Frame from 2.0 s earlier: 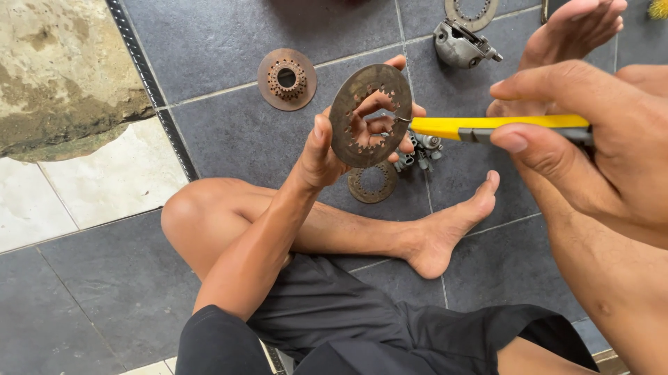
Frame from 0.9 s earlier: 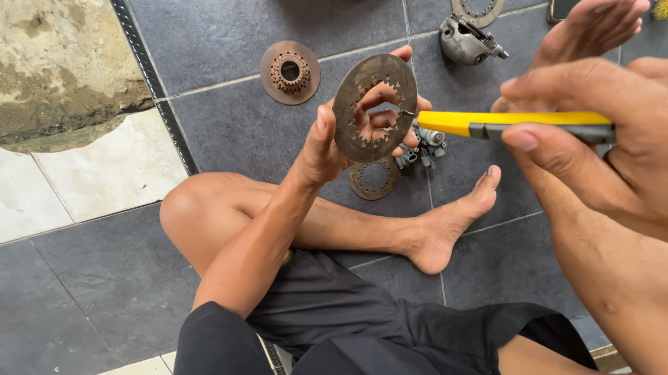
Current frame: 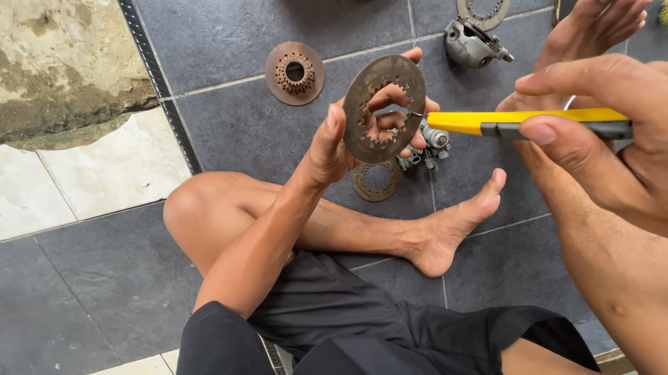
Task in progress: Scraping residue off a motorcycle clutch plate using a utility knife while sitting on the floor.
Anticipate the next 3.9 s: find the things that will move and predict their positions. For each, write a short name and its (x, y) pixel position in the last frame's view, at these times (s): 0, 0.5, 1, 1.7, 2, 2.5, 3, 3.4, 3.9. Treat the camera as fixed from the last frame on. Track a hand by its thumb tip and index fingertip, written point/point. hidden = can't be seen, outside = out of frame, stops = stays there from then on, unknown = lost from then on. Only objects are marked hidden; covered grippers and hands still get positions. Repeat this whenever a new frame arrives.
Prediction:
yellow utility knife: (527, 124) (519, 131) (525, 129) (516, 134) (523, 127) (521, 105) (525, 121) (521, 104) (523, 127)
left hand: (324, 107)/(412, 82) (336, 110)/(404, 59) (332, 110)/(404, 72) (315, 96)/(401, 52) (317, 93)/(402, 54) (332, 94)/(413, 86) (334, 93)/(413, 89) (347, 95)/(409, 66) (333, 81)/(415, 53)
right hand: (509, 132)/(524, 92) (513, 135)/(524, 103) (520, 124)/(534, 85) (511, 133)/(527, 106) (508, 140)/(514, 96) (528, 131)/(534, 86) (513, 131)/(521, 89) (530, 120)/(534, 81) (532, 130)/(552, 92)

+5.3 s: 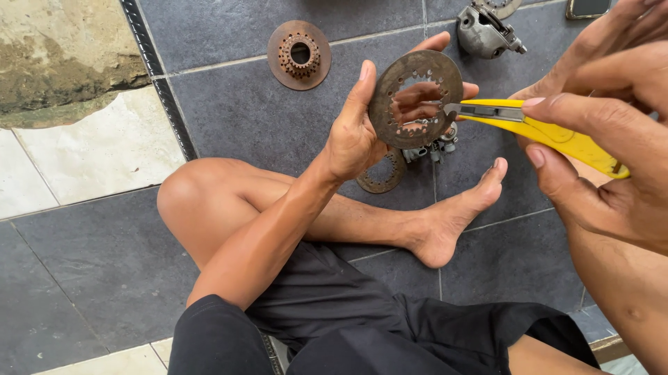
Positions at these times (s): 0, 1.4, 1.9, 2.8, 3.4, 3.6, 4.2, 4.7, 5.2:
yellow utility knife: (541, 127) (539, 122) (536, 135) (542, 116) (537, 130) (537, 131) (526, 147) (526, 126) (522, 154)
left hand: (366, 65)/(438, 39) (375, 83)/(434, 39) (372, 80)/(431, 34) (373, 85)/(431, 33) (366, 71)/(431, 31) (365, 69)/(431, 32) (367, 75)/(430, 33) (371, 77)/(431, 34) (363, 64)/(436, 36)
right hand: (548, 150)/(538, 104) (546, 144)/(545, 114) (535, 144)/(543, 111) (549, 149)/(557, 99) (543, 150)/(547, 107) (543, 149)/(545, 107) (529, 163)/(537, 124) (538, 152)/(528, 117) (525, 169)/(537, 129)

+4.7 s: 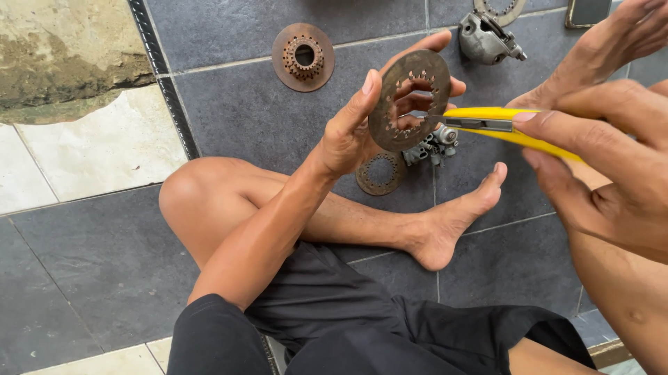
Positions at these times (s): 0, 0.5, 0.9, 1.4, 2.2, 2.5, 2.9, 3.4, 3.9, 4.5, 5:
yellow utility knife: (527, 129) (523, 157) (524, 152) (509, 152) (511, 147) (509, 147) (511, 149) (507, 168) (509, 147) (508, 161) (510, 150)
left hand: (375, 78)/(435, 36) (367, 65)/(440, 39) (358, 62)/(441, 41) (359, 63)/(447, 49) (379, 73)/(441, 45) (382, 76)/(441, 47) (382, 75)/(444, 46) (383, 76)/(441, 45) (386, 80)/(442, 46) (387, 76)/(446, 49) (385, 71)/(448, 50)
right hand: (539, 155)/(530, 120) (526, 172)/(538, 132) (529, 169)/(541, 127) (513, 169)/(516, 130) (522, 167)/(522, 136) (524, 166)/(520, 135) (532, 163)/(520, 139) (515, 178)/(522, 142) (527, 163)/(512, 138) (511, 172)/(528, 143) (513, 165)/(527, 133)

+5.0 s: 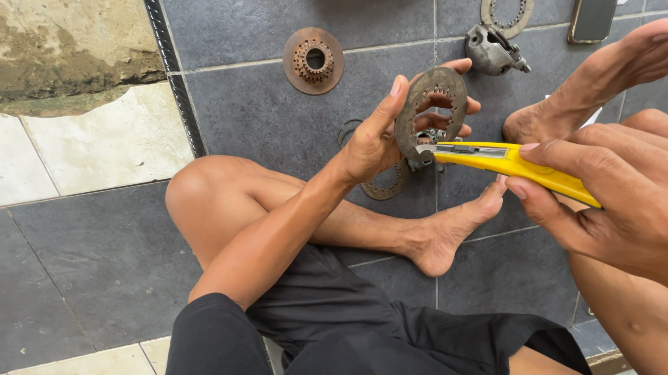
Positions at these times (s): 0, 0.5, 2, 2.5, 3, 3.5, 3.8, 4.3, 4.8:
toothed metal clutch plate: (431, 115) (431, 118) (435, 122) (434, 122) (434, 124) (436, 123) (436, 122) (437, 124) (440, 126)
yellow utility knife: (516, 165) (516, 158) (510, 191) (509, 187) (512, 180) (514, 181) (516, 184) (513, 192) (524, 180)
left hand: (397, 85)/(458, 66) (398, 87)/(459, 68) (409, 105)/(461, 73) (408, 103)/(461, 72) (408, 104)/(461, 72) (410, 104)/(462, 73) (410, 103)/(462, 73) (410, 106)/(464, 76) (417, 109)/(467, 76)
right hand: (519, 179)/(533, 150) (522, 175)/(537, 142) (513, 210)/(534, 178) (513, 210)/(529, 177) (517, 196)/(524, 173) (520, 201)/(525, 171) (516, 201)/(526, 167) (514, 206)/(530, 175) (528, 198)/(537, 164)

